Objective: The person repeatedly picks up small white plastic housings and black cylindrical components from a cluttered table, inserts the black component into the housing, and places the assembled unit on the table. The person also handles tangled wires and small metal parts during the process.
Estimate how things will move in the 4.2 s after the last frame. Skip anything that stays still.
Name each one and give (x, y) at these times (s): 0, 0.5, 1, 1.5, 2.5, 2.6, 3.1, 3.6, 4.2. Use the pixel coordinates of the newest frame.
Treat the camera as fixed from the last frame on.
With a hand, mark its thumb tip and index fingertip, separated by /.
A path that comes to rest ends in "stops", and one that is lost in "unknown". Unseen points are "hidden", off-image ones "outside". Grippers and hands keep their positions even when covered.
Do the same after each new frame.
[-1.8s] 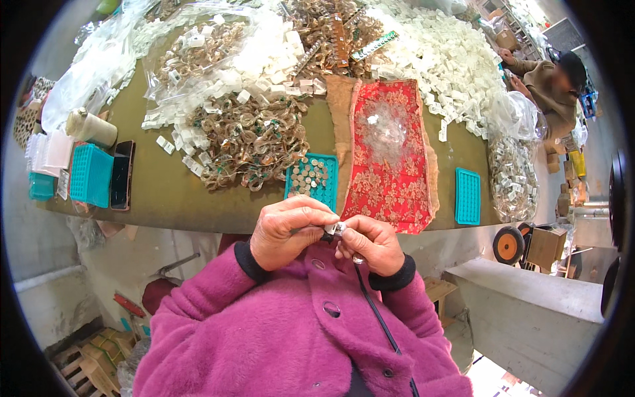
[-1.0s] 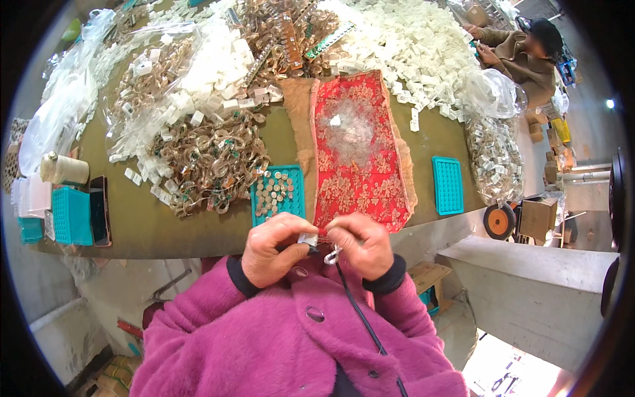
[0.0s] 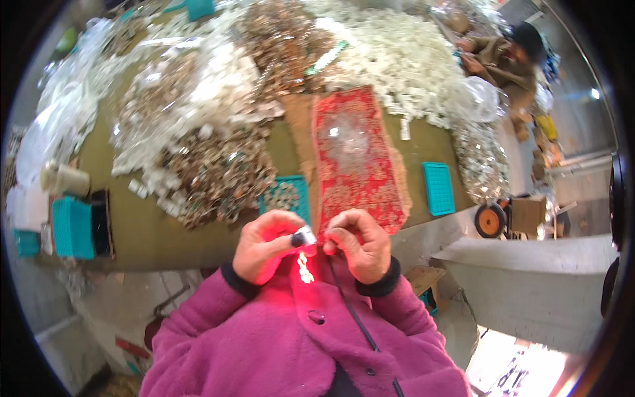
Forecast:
white plastic housing with coiled LED wire: (306, 237) (298, 248) (300, 252) (294, 255) hidden hidden hidden hidden hidden
long uncoiled LED wire: hidden hidden hidden hidden hidden hidden (190, 219) (219, 243) (249, 222)
left hand: (295, 238)/(299, 224) (289, 247)/(298, 236) (294, 250)/(303, 242) (287, 256)/(296, 244) (153, 210)/(160, 196) (160, 214)/(168, 198) (179, 225)/(181, 216) (215, 253)/(208, 243) (227, 238)/(221, 215)
right hand: (332, 230)/(333, 226) (312, 245)/(316, 244) (310, 254)/(312, 250) (303, 255)/(306, 256) (252, 350)/(253, 334) (251, 384)/(256, 360) (263, 292)/(244, 298) (223, 248)/(213, 231) (276, 227)/(265, 233)

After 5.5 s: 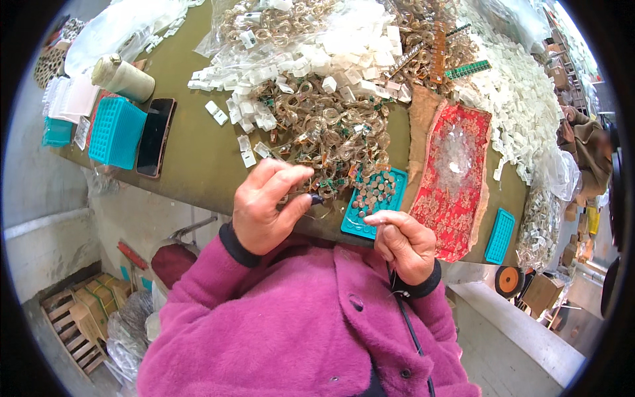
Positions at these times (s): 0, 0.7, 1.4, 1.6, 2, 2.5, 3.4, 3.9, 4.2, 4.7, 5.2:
long uncoiled LED wire: (347, 218) (308, 256) (373, 169) (409, 173) (437, 194) (396, 194) (339, 185) (348, 247) (332, 243) (321, 227) (326, 238)
left hand: (303, 197)/(309, 172) (296, 197)/(306, 186) (276, 161)/(276, 155) (296, 156)/(296, 143) (322, 150)/(330, 137) (356, 168)/(373, 155) (313, 151)/(328, 139) (318, 222)/(319, 186) (297, 202)/(301, 191) (310, 204)/(322, 190) (311, 211)/(314, 199)
right hand: (385, 225)/(369, 217) (342, 289)/(323, 288) (492, 223)/(490, 218) (500, 220)/(498, 214) (513, 241)/(513, 230) (458, 213)/(480, 197) (353, 179)/(351, 178) (361, 188)/(349, 181) (338, 198)/(335, 186) (335, 207)/(334, 196) (331, 217)/(334, 208)

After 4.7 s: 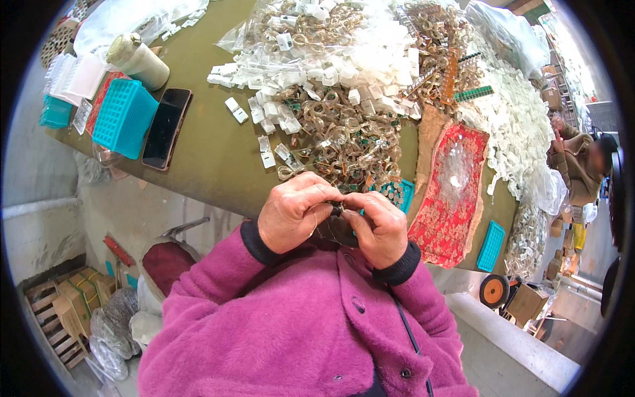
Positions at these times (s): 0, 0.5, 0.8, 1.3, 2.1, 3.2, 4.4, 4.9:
long uncoiled LED wire: (335, 230) (343, 240) (353, 229) (359, 199) (445, 192) (469, 194) (451, 196) (460, 208)
left hand: (325, 208)/(339, 195) (329, 214)/(332, 203) (323, 213)/(325, 202) (237, 161)/(243, 153) (262, 147)/(259, 133) (270, 132)/(270, 117) (399, 189)/(417, 161) (419, 205)/(427, 196)
right hand: (349, 212)/(350, 201) (348, 220)/(353, 213) (365, 206)/(365, 205) (408, 207)/(404, 207) (528, 222)/(524, 222) (562, 237)/(558, 245) (448, 206)/(452, 205) (452, 226)/(460, 219)

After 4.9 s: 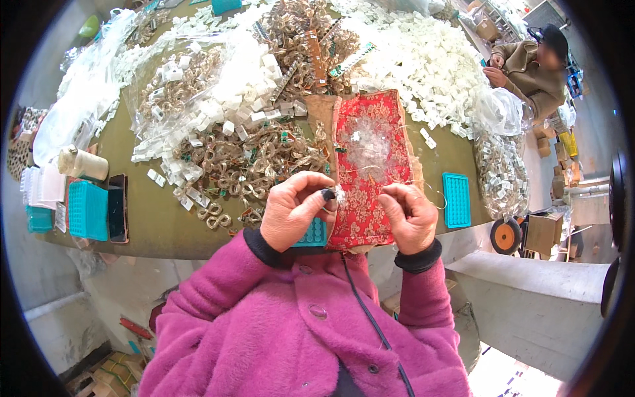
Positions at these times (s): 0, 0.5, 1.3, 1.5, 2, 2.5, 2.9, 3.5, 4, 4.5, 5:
long uncoiled LED wire: (382, 179) (387, 185) (358, 174) hidden hidden hidden hidden hidden (364, 159) (348, 198) (358, 179)
left hand: (325, 195)/(332, 183) (301, 214)/(308, 201) (315, 230)/(325, 220) (296, 192)/(296, 169) (275, 181)/(277, 166) (262, 189)/(263, 176) (264, 180)/(265, 168) (270, 200)/(269, 173) (228, 166)/(233, 169) (274, 188)/(285, 176) (255, 176)/(263, 162)
right hand: (381, 200)/(387, 189) (403, 194)/(412, 182) (381, 173)/(386, 165) (334, 172)/(338, 165) (323, 175)/(322, 170) (332, 162)/(322, 159) (340, 158)/(331, 157) (368, 177)/(353, 177) (429, 161)/(425, 163) (421, 197)/(407, 200) (404, 184)/(395, 177)

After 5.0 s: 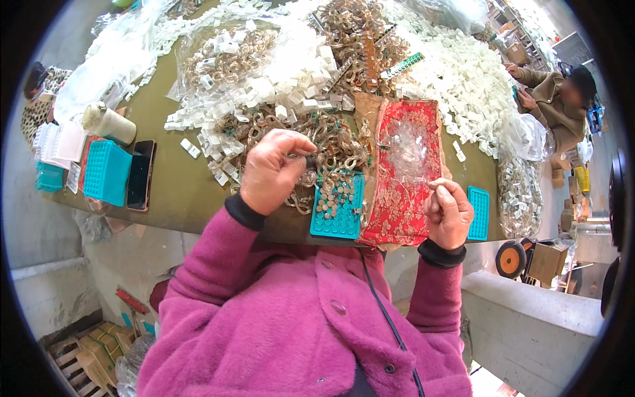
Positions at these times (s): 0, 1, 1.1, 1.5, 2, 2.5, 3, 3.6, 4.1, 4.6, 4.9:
long uncoiled LED wire: (397, 179) (406, 162) (412, 148) hidden hidden hidden hidden hidden hidden hidden hidden
coiled LED wire with green circuit board: hidden hidden hidden (341, 181) (348, 180) (354, 179) (337, 182) (346, 185) (346, 181) (349, 196) (342, 202)
left hand: (300, 160)/(311, 147) (309, 160)/(317, 162) (316, 163)/(324, 164) (326, 176)/(332, 162) (314, 182)/(324, 171) (313, 179)/(324, 165) (312, 176)/(319, 165) (305, 159)/(305, 143) (327, 184)/(339, 157) (337, 196)/(338, 178) (334, 190)/(332, 177)
right hand: (439, 190)/(431, 182) (455, 176)/(454, 164) (454, 176)/(453, 156) (344, 180)/(345, 172) (360, 174)/(357, 176) (368, 171)/(364, 176) (344, 191)/(344, 185) (355, 193)/(351, 188) (362, 190)/(356, 186) (364, 194)/(358, 186) (350, 207)/(347, 185)

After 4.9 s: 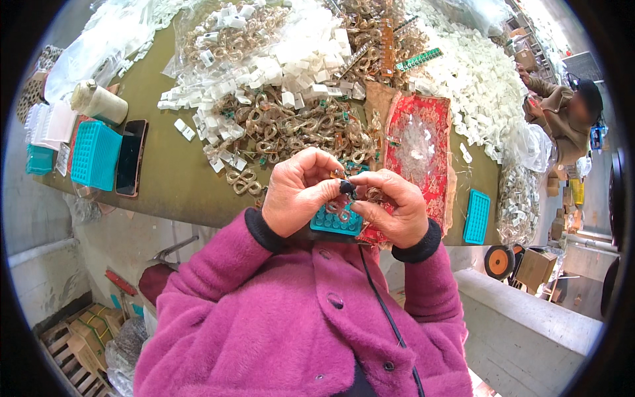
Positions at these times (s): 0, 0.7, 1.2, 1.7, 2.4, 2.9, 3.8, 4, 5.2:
coiled LED wire with green circuit board: (347, 198) (356, 206) (349, 215) (345, 218) (348, 218) (349, 213) (351, 213) (353, 213) (351, 207)
left hand: (340, 185)/(339, 171) (340, 205)/(339, 190) (336, 198)/(341, 185) (333, 196)/(334, 192) stops
right hand: (355, 205)/(355, 182) (367, 186)/(365, 183) (355, 206)/(355, 190) (359, 206)/(362, 191) (357, 216)/(364, 206) (361, 208)/(370, 201) (362, 213)/(373, 210) (361, 211)/(369, 213) (360, 212)/(372, 216)

